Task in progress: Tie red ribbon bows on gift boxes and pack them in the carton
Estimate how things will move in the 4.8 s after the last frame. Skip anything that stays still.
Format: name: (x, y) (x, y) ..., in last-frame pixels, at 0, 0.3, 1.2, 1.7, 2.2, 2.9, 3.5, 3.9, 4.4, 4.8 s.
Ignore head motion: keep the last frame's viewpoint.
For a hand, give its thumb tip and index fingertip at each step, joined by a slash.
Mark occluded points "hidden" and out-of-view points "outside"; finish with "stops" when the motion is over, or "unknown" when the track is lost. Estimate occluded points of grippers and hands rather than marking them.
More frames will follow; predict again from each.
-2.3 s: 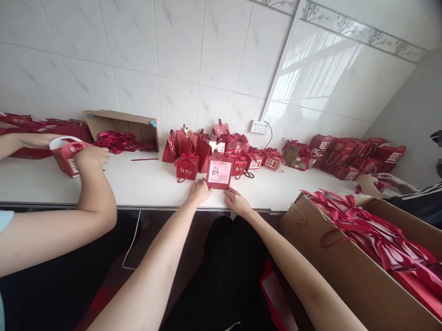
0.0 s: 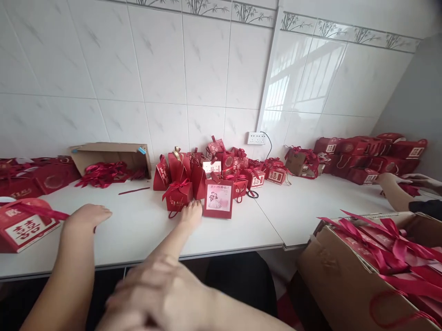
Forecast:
left hand: (207, 209)/(204, 203) (199, 198)/(200, 189) (214, 185)/(219, 183) (217, 187)/(221, 185) stops
right hand: outside/(116, 293) (215, 201)/(211, 203) (223, 186)/(222, 186) stops

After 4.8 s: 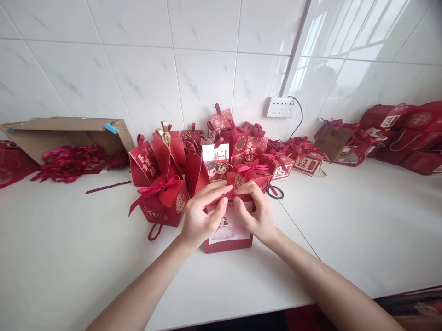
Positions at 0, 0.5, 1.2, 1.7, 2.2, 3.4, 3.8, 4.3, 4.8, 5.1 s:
left hand: (225, 198)/(233, 187) (226, 199)/(233, 187) (225, 199)/(233, 188) (225, 198)/(233, 187) (224, 197)/(231, 187) (225, 196)/(227, 196) (224, 197)/(231, 193) stops

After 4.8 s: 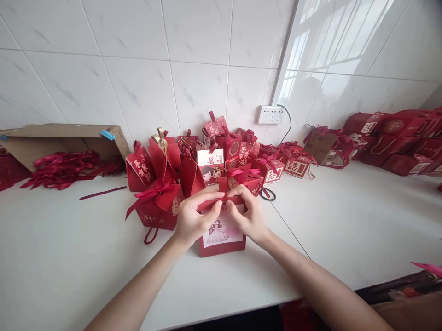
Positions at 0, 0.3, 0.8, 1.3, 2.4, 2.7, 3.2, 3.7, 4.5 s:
red gift box with pink wedding picture: (222, 227) (222, 229) (221, 227) (222, 228) (221, 227) (228, 206) (236, 196) (242, 200) (240, 191)
left hand: (219, 201)/(224, 197) (217, 202)/(225, 198) (220, 201)/(224, 196) (220, 203)/(219, 184) (221, 199)/(217, 191) (218, 199)/(209, 177) (220, 208)/(208, 185) (222, 213)/(211, 198) (228, 216)/(212, 181)
right hand: (230, 200)/(228, 202) (231, 201)/(228, 201) (229, 201)/(228, 202) (230, 201)/(230, 204) (229, 201)/(228, 203) (245, 181)/(245, 182) (262, 176)/(247, 170) (272, 183)/(255, 166) (255, 177)/(247, 177)

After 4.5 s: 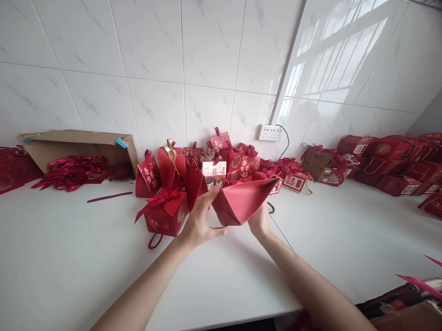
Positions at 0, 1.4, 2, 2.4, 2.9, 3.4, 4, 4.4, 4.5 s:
red gift box with pink wedding picture: (242, 200) (229, 193) (227, 215) (219, 229) (222, 229) stops
left hand: (230, 224)/(218, 189) (215, 217)/(206, 194) (214, 204)/(206, 187) (218, 203)/(219, 203) (220, 207)/(227, 198) stops
right hand: (256, 188)/(249, 188) (250, 193)/(254, 193) (239, 199)/(240, 202) (228, 206)/(229, 204) (229, 206)/(229, 207) stops

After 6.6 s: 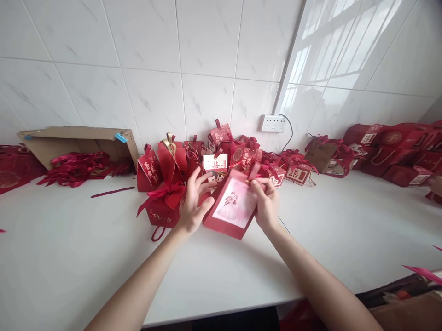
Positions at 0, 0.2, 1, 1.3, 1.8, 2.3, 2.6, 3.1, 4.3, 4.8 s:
red gift box with pink wedding picture: (233, 204) (243, 189) (235, 190) (239, 186) (237, 188) (232, 188) (251, 217) outside hidden hidden
left hand: (215, 200)/(201, 168) (228, 206)/(216, 176) (211, 203)/(210, 187) (219, 207)/(220, 195) (228, 209)/(220, 199) (214, 199)/(208, 174) (226, 199)/(219, 222) (304, 305)/(330, 283) unknown
right hand: (252, 181)/(253, 185) (270, 174)/(266, 178) (250, 205)/(262, 179) (258, 193)/(259, 180) (261, 186)/(254, 179) (249, 183)/(243, 186) (281, 215)/(270, 235) outside unknown

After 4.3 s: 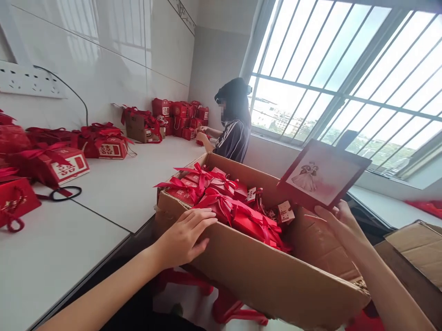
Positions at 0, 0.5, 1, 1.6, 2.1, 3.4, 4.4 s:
red gift box with pink wedding picture: (322, 177) (291, 191) (275, 198) (281, 196) (278, 202) hidden hidden
small red gift box with ribbon bow and cord handle: (15, 200) (15, 200) (15, 200) (15, 200) (15, 200) (15, 200) outside
left hand: (206, 235)/(221, 221) (207, 232)/(220, 222) (208, 232)/(220, 222) (207, 233)/(219, 222) (207, 233)/(219, 222) outside outside

